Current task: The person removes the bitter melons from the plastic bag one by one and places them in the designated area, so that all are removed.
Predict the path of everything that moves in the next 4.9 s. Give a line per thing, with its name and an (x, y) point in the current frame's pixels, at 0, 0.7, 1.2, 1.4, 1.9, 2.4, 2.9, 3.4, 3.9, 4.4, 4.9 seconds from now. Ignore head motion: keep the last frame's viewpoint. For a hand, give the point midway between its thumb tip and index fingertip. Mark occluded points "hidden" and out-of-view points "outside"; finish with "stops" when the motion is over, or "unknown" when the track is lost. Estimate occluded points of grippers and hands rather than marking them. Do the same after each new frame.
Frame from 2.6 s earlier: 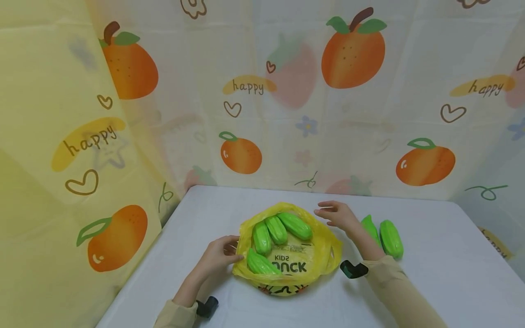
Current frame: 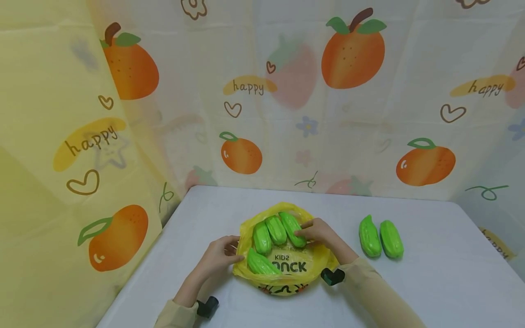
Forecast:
green bitter melon: (293, 229) (293, 232) (297, 233) (300, 232) (306, 227) (311, 225) (320, 223) (329, 223) (344, 224) (357, 223) (369, 222)
right hand: (294, 230) (292, 233) (297, 235) (300, 235) (307, 231) (312, 228) (319, 226) (328, 226) (344, 227) (357, 226) (369, 225)

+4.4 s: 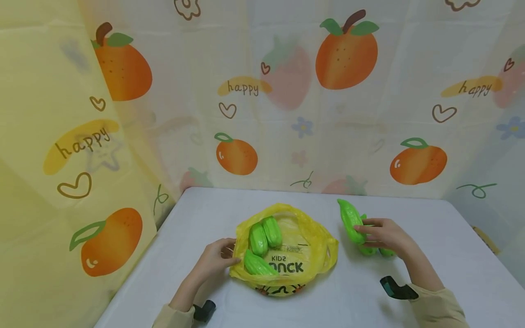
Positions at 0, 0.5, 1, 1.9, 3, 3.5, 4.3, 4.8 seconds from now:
green bitter melon: (353, 222) (365, 221) (378, 220) (401, 220) (415, 235) (412, 237) stops
right hand: (352, 225) (365, 224) (378, 224) (403, 225) (414, 240) (412, 242) (406, 244) (411, 243)

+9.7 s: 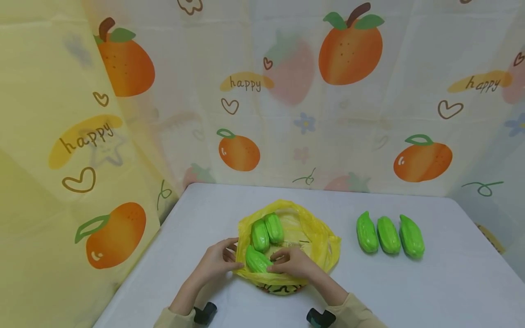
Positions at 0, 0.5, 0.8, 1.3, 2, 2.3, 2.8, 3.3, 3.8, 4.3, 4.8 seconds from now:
green bitter melon: (260, 262) (258, 266) (258, 266) (260, 267) (277, 255) (284, 250) (292, 243) (303, 241) (312, 243) (325, 247) (339, 257)
right hand: (263, 264) (262, 270) (261, 271) (263, 271) (277, 258) (283, 252) (292, 248) (301, 247) (311, 247) (324, 250) (338, 258)

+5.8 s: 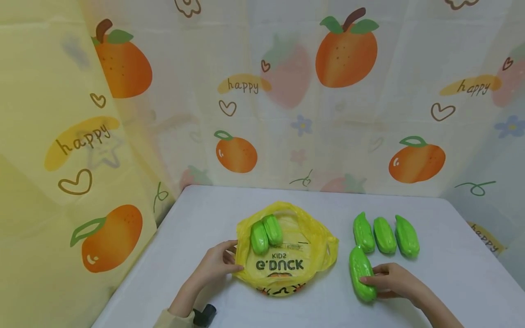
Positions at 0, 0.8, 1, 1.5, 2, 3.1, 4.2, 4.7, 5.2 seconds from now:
green bitter melon: (362, 275) (373, 280) stops
right hand: (360, 275) (372, 278) (372, 275) (369, 251) (344, 229) (291, 222) (271, 231) stops

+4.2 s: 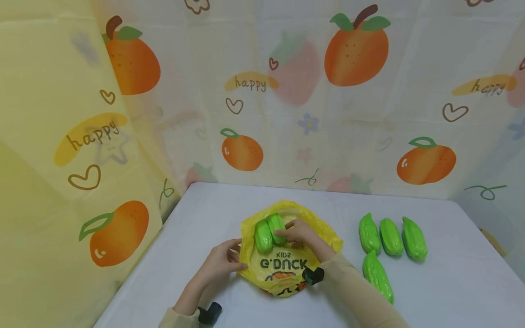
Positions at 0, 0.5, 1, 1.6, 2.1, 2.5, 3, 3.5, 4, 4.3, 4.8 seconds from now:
green bitter melon: (277, 229) (277, 229) (279, 229) (284, 230) (291, 229) (299, 228) (310, 223) (323, 222) (336, 221) (344, 223) (361, 228)
right hand: (276, 230) (276, 231) (279, 231) (286, 233) (293, 234) (301, 232) (312, 229) (324, 226) (338, 227) (347, 229) (365, 235)

